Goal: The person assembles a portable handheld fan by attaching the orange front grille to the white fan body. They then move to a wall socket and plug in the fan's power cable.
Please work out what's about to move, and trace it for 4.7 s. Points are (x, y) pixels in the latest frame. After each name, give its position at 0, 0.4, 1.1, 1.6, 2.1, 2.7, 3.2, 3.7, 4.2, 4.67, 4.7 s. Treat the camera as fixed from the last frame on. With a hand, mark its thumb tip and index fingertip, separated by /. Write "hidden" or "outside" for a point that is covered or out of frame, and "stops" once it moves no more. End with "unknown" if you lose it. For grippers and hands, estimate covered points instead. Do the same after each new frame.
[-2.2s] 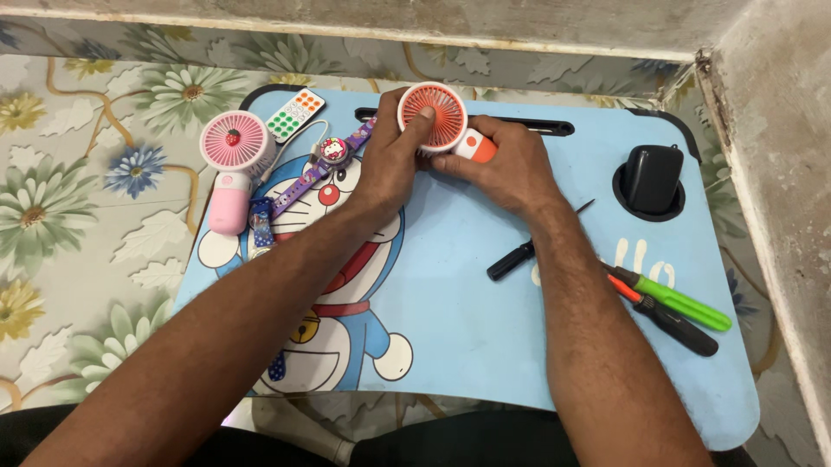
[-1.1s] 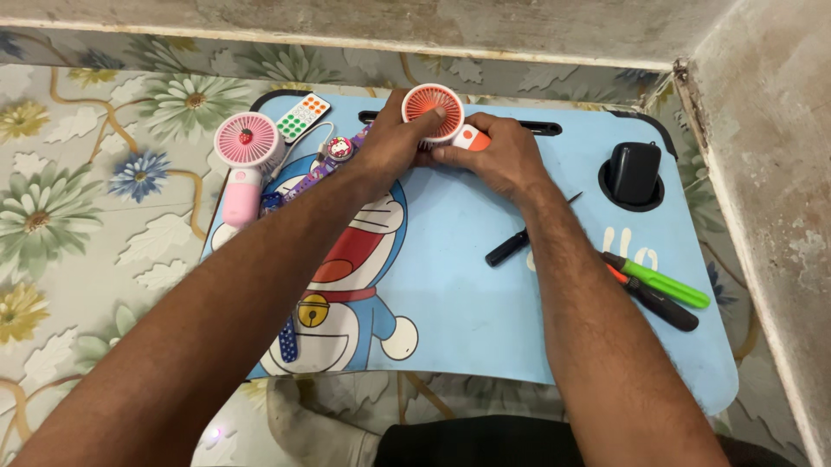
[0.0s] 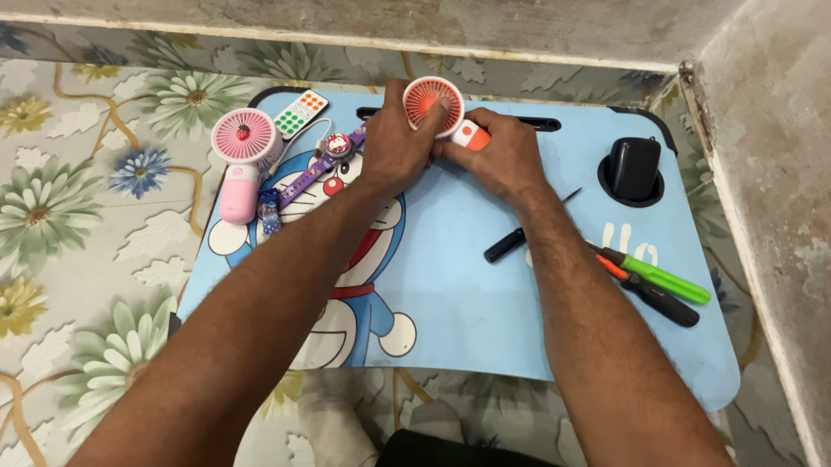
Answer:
orange and white handheld fan: (447, 117) (447, 110) (446, 107) (447, 106) (447, 103) (452, 94) (450, 91) (452, 89) stops
left hand: (447, 101)/(417, 99) (447, 96)/(421, 91) (449, 90)/(416, 79) (447, 93)/(414, 81) (447, 94)/(414, 78) (436, 93)/(415, 83) (441, 101)/(409, 69) (447, 103)/(412, 62) stops
right hand: (433, 154)/(456, 129) (436, 147)/(457, 123) (435, 144)/(457, 114) (434, 145)/(457, 117) (436, 143)/(459, 116) (440, 124)/(469, 107) (444, 123)/(471, 104) stops

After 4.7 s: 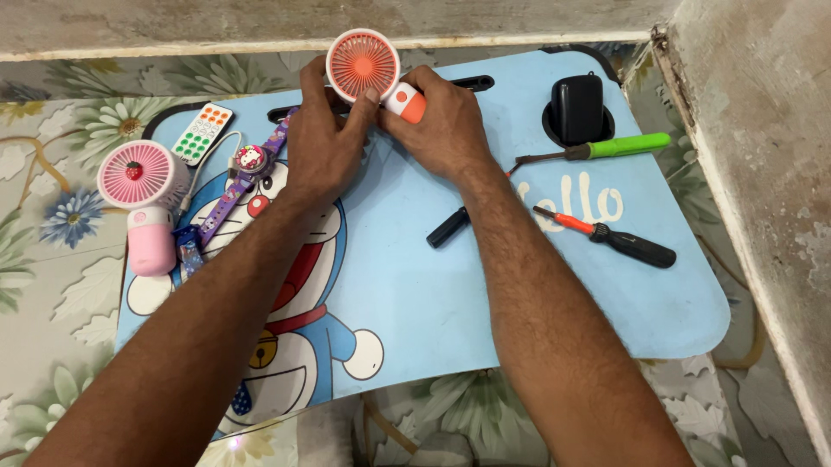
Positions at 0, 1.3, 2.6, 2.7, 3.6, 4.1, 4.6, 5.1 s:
orange and white handheld fan: (375, 77) (373, 87) (383, 89) (385, 90) (388, 94) (393, 92) (397, 95) (404, 92)
left hand: (369, 96)/(333, 59) (356, 90)/(346, 70) (372, 92)/(361, 75) (373, 95)/(360, 77) (377, 98)/(363, 81) (382, 98)/(362, 72) (379, 100)/(365, 71) (395, 109)/(382, 92)
right hand: (378, 115)/(402, 96) (386, 101)/(399, 88) (386, 103)/(403, 73) (387, 103)/(403, 74) (390, 108)/(406, 78) (395, 105)/(408, 80) (400, 100)/(405, 81) (406, 98)/(411, 74)

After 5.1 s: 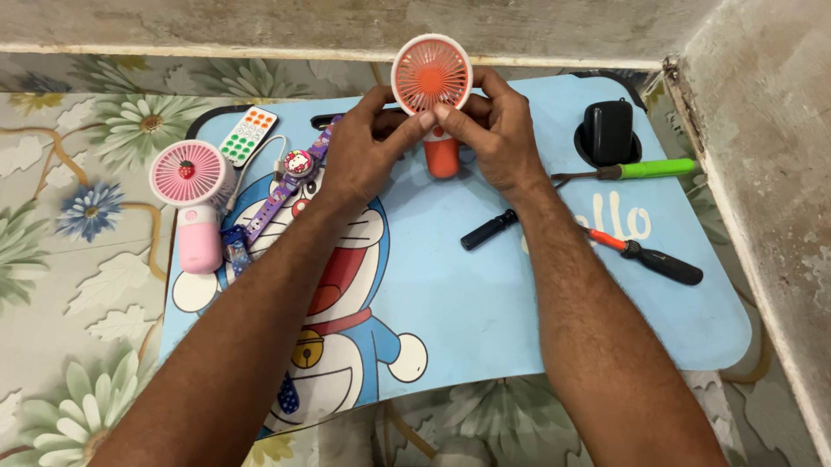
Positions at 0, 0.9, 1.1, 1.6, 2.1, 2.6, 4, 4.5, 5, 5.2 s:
orange and white handheld fan: (435, 100) (420, 106) (419, 106) (403, 136) (412, 146) (399, 117) stops
left hand: (432, 117)/(412, 98) (421, 108)/(391, 88) (407, 121)/(379, 97) (403, 132)/(396, 111) (364, 131)/(355, 110) (358, 132)/(362, 104) (349, 82)/(341, 64) (358, 77)/(348, 63) stops
right hand: (441, 106)/(445, 83) (436, 100)/(442, 91) (439, 101)/(447, 92) (427, 128)/(439, 113) (430, 139)/(433, 137) (448, 113)/(460, 104) (462, 81)/(473, 64) (468, 77)/(478, 57) stops

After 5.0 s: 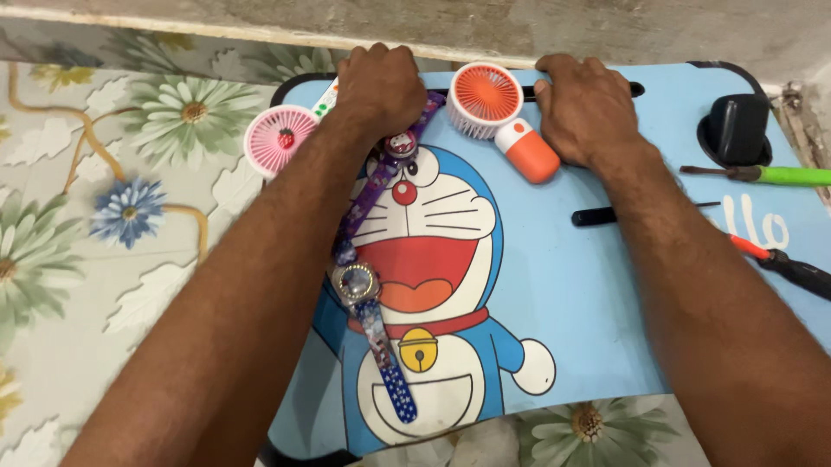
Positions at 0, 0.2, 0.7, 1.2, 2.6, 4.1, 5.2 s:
pink handheld fan: (278, 148) (278, 148) (278, 148) (278, 148) (278, 148) (319, 130) (301, 115)
left hand: (416, 83)/(404, 73) (415, 83)/(406, 75) (414, 89)/(405, 76) (425, 93)/(413, 80) (421, 91)/(414, 82) (353, 131)/(318, 81) (338, 134)/(295, 65)

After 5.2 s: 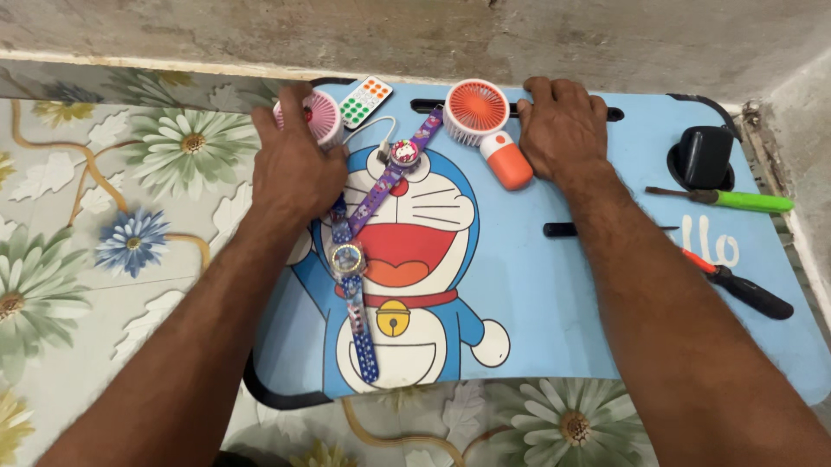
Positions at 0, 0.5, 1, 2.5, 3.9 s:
pink handheld fan: (310, 135) (318, 133) (349, 131) (315, 155) (332, 162)
left hand: (343, 150)/(304, 87) (356, 144)/(316, 84) (364, 124)/(331, 75) (337, 180)/(283, 131) (361, 186)/(327, 120)
right hand: (521, 105)/(530, 87) (518, 109)/(526, 93) (507, 114)/(524, 84) (495, 138)/(500, 96) (499, 144)/(492, 101)

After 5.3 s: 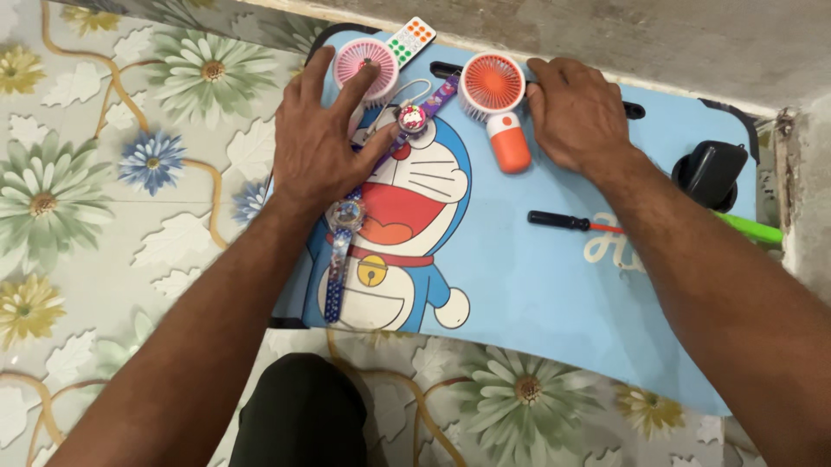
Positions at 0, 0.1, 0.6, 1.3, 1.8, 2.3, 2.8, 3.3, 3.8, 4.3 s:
orange and white handheld fan: (500, 108) (500, 108) (491, 98) (490, 96) (487, 99) (491, 99) (493, 100) (489, 102) (478, 93) (479, 74)
left hand: (394, 134)/(373, 70) (392, 132)/(372, 72) (387, 123)/(369, 60) (386, 124)/(367, 64) (383, 123)/(364, 62) (384, 126)/(362, 67) (387, 121)/(368, 65) (387, 123)/(367, 68) (388, 115)/(369, 54) (386, 102)/(355, 29)
right hand: (532, 91)/(536, 62) (533, 86)/(536, 62) (475, 141)/(521, 70) (492, 136)/(524, 55) (489, 137)/(524, 50) (494, 139)/(525, 52) (496, 138)/(528, 51) (494, 137)/(522, 47) (480, 121)/(510, 40) (479, 98)/(503, 6)

